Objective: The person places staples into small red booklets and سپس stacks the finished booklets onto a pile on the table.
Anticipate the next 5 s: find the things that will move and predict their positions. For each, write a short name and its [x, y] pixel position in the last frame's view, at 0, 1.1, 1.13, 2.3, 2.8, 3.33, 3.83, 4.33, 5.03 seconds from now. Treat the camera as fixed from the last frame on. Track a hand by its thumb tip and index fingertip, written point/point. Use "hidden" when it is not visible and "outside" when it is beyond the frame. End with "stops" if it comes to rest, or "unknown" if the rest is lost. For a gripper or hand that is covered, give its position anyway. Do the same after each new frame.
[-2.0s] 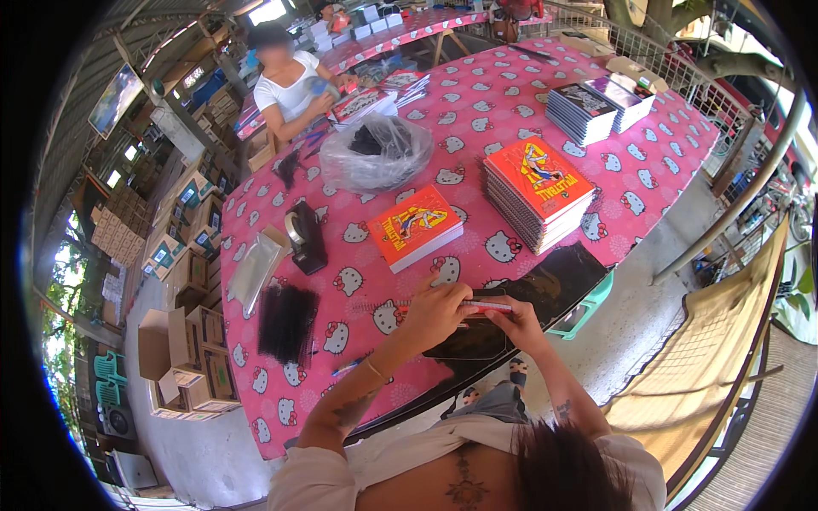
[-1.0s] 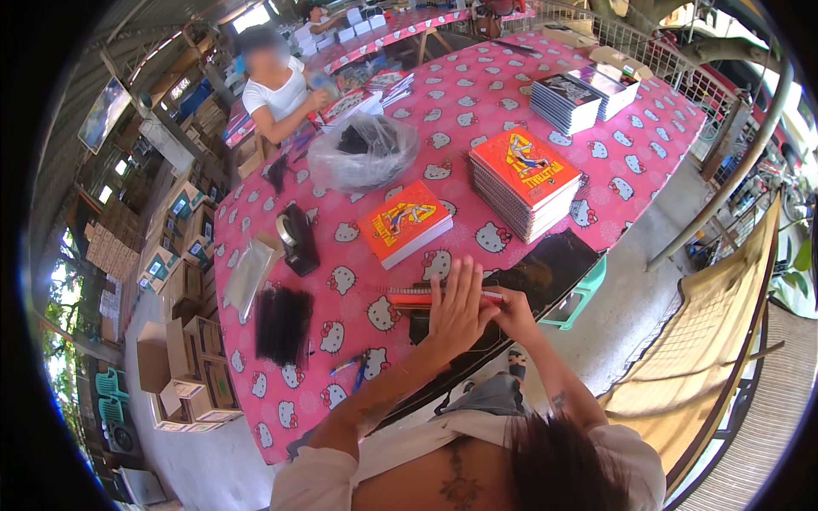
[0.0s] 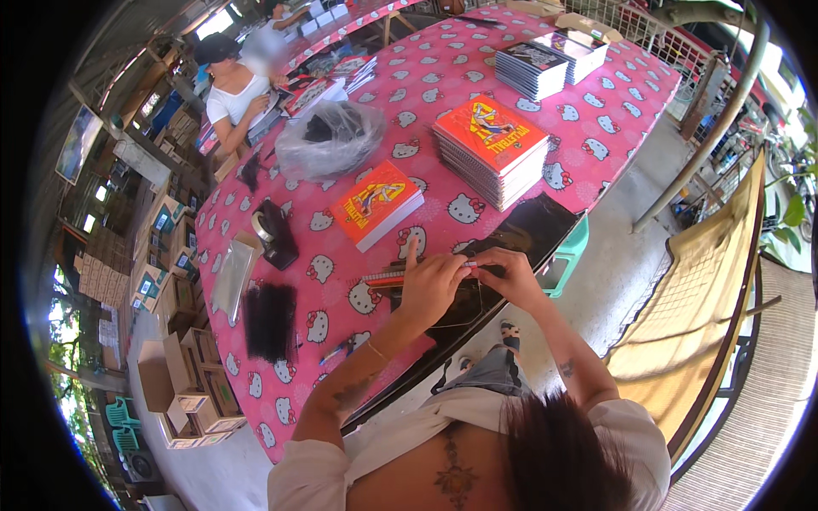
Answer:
red volleyball notebook: [419, 276] [467, 78] [478, 73] [492, 132] stops
red volleyball notebook: [376, 203] [376, 203] [376, 203] [376, 197] [438, 226] [429, 263] stops
left hand: [467, 269]/[462, 260] [447, 132]/[461, 114] [462, 128]/[478, 112] [386, 218]/[382, 204] [404, 215]/[407, 198] [409, 280]/[396, 250] [292, 307]/[287, 301] [372, 290]/[369, 284] [385, 281]/[380, 271]
right hand: [478, 273]/[474, 260] [546, 141]/[552, 115] [548, 141]/[551, 117] [436, 297]/[420, 276] [475, 240]/[474, 218] [460, 268]/[468, 232] [452, 254]/[464, 211] [394, 275]/[388, 268] [394, 274]/[390, 268]

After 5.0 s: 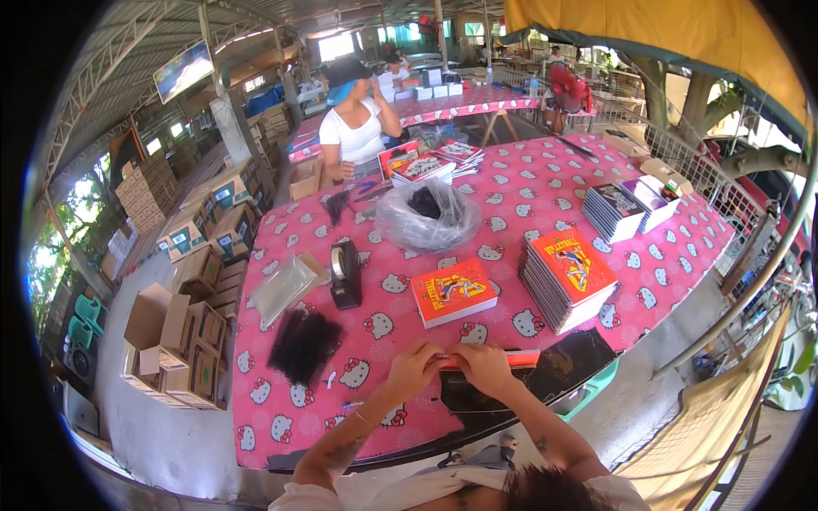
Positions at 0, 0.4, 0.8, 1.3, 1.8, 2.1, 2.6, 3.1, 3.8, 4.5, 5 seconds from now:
red volleyball notebook: [489, 360] [486, 362] [488, 360] [485, 360] [489, 361] [489, 362] [499, 364] [479, 364] [473, 365] stops
black spiral binding coil: [403, 359] [396, 359] [410, 350] [424, 357] [438, 349] [445, 351] [462, 357] [460, 351] [468, 356] stops
left hand: [443, 360]/[442, 350] [443, 365]/[440, 352] [454, 365]/[444, 344] [470, 391]/[451, 357] [484, 388]/[469, 352] [488, 395]/[479, 358] [490, 377]/[487, 349] [496, 387]/[486, 347] [508, 380]/[497, 341] [513, 402]/[504, 362] [504, 372]/[503, 362]
right hand: [454, 357]/[453, 351] [459, 361]/[456, 353] [470, 363]/[465, 355] [485, 363]/[479, 354] [495, 363]/[489, 355] [497, 360]/[492, 354] [512, 374]/[513, 357] [498, 370]/[500, 360] [504, 377]/[500, 365] [504, 378]/[501, 367] [520, 374]/[516, 363]

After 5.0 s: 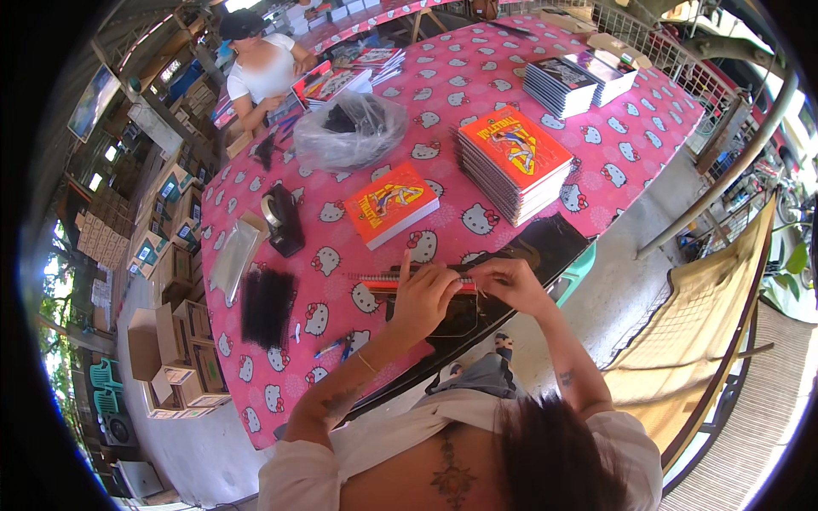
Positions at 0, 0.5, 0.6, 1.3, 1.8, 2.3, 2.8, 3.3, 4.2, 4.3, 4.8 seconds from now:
red volleyball notebook: [419, 285] [438, 271] [456, 174] [524, 142] [517, 145] stops
red volleyball notebook: [391, 202] [391, 202] [391, 202] [391, 202] [391, 198] [460, 264] [433, 277] [451, 271] [443, 274] stops
black spiral binding coil: [419, 277] [438, 252] [443, 153] hidden hidden hidden hidden hidden hidden hidden hidden
left hand: [457, 283]/[454, 272] [436, 260]/[439, 247] [448, 192]/[449, 172] [493, 111]/[482, 86] [389, 217]/[386, 211] [439, 261]/[444, 243] [419, 283]/[425, 260] [303, 293]/[297, 290] [367, 294]/[364, 281] [382, 295]/[377, 283] [379, 285]/[377, 284]
right hand: [477, 282]/[469, 270] [488, 251]/[490, 231] [534, 211]/[531, 174] [510, 171]/[519, 136] [471, 218]/[474, 171] [465, 289]/[469, 272] [457, 297]/[471, 261] [470, 284]/[480, 251] [403, 282]/[399, 275] stops

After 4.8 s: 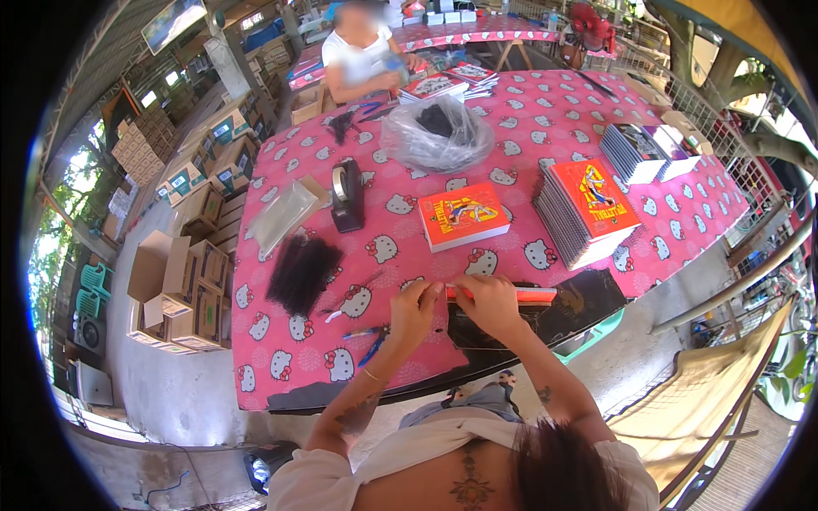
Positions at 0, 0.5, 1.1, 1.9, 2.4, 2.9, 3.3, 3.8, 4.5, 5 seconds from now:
black spiral binding coil: [403, 293] [405, 287] [404, 288] [423, 276] [429, 279] [435, 283] [450, 279] [449, 278] [454, 279] [465, 280]
left hand: [438, 287]/[434, 286] [444, 287]/[441, 282] [452, 294]/[448, 277] [469, 300]/[455, 267] [463, 291]/[459, 275] [481, 331]/[465, 291] [489, 307]/[473, 263] [503, 325]/[499, 284] [506, 328]/[498, 285] [511, 336]/[506, 292]
right hand: [460, 292]/[461, 285] [460, 293]/[462, 287] [466, 295]/[466, 289] [482, 294]/[473, 283] [482, 294]/[475, 283] [500, 295]/[492, 280] [508, 297]/[500, 286] [509, 297]/[508, 272] [512, 307]/[512, 296] [514, 306]/[511, 297]

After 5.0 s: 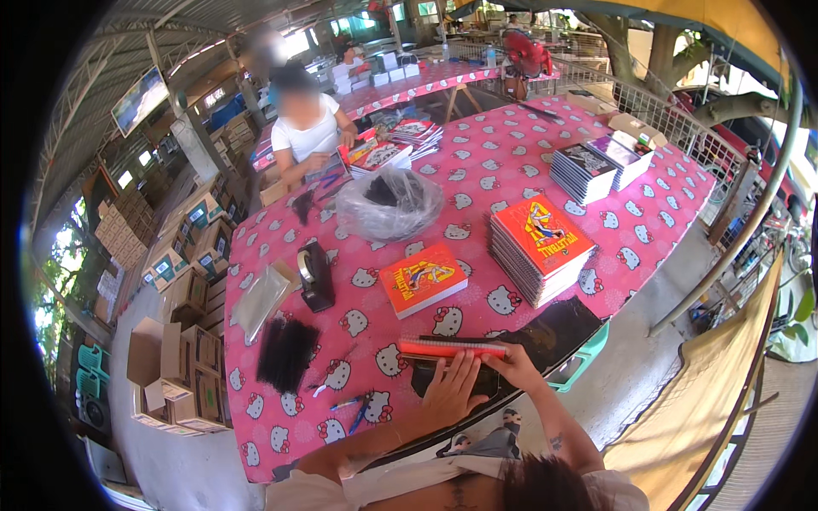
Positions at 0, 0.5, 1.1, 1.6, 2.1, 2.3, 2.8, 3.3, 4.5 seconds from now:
black spiral binding coil: [432, 340] [429, 340] [442, 343] [447, 344] [448, 337] [449, 342] stops
left hand: [486, 383]/[473, 344] [479, 352]/[470, 321] [480, 362]/[469, 344] [477, 354]/[471, 346] [498, 369]/[481, 328] [493, 383]/[482, 345] [498, 384]/[491, 348] [494, 352]/[490, 345] [478, 353]/[481, 343]
right hand: [483, 356]/[479, 347] [481, 358]/[476, 344] [482, 358]/[478, 345] [486, 356]/[481, 344] [493, 355]/[494, 333] [490, 355]/[492, 332] [492, 356]/[494, 333] [496, 356]/[499, 347] [493, 350]/[502, 344]

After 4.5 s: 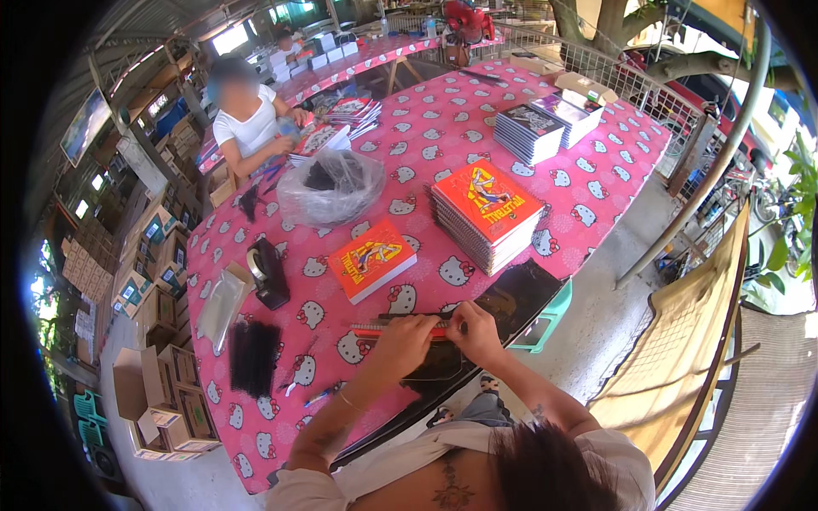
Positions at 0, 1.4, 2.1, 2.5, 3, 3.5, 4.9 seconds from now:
red volleyball notebook: [406, 330] [484, 196] stops
red volleyball notebook: [371, 259] [372, 255] [428, 320] [406, 332] [403, 329] [421, 324] [415, 326]
black spiral binding coil: [302, 358] [302, 358] [302, 358] [302, 358] [302, 358] [296, 364] [326, 345]
left hand: [433, 332]/[434, 321] [385, 288]/[384, 271] [409, 317]/[419, 297] [418, 333]/[421, 308] [356, 340]/[327, 320] [311, 335]/[299, 320] [374, 337]/[370, 325]
right hand: [448, 326]/[457, 319] [486, 270]/[480, 255] [458, 331]/[459, 320] [443, 340]/[448, 314] [439, 329]/[444, 308] [454, 324]/[459, 305] [384, 329]/[383, 324]

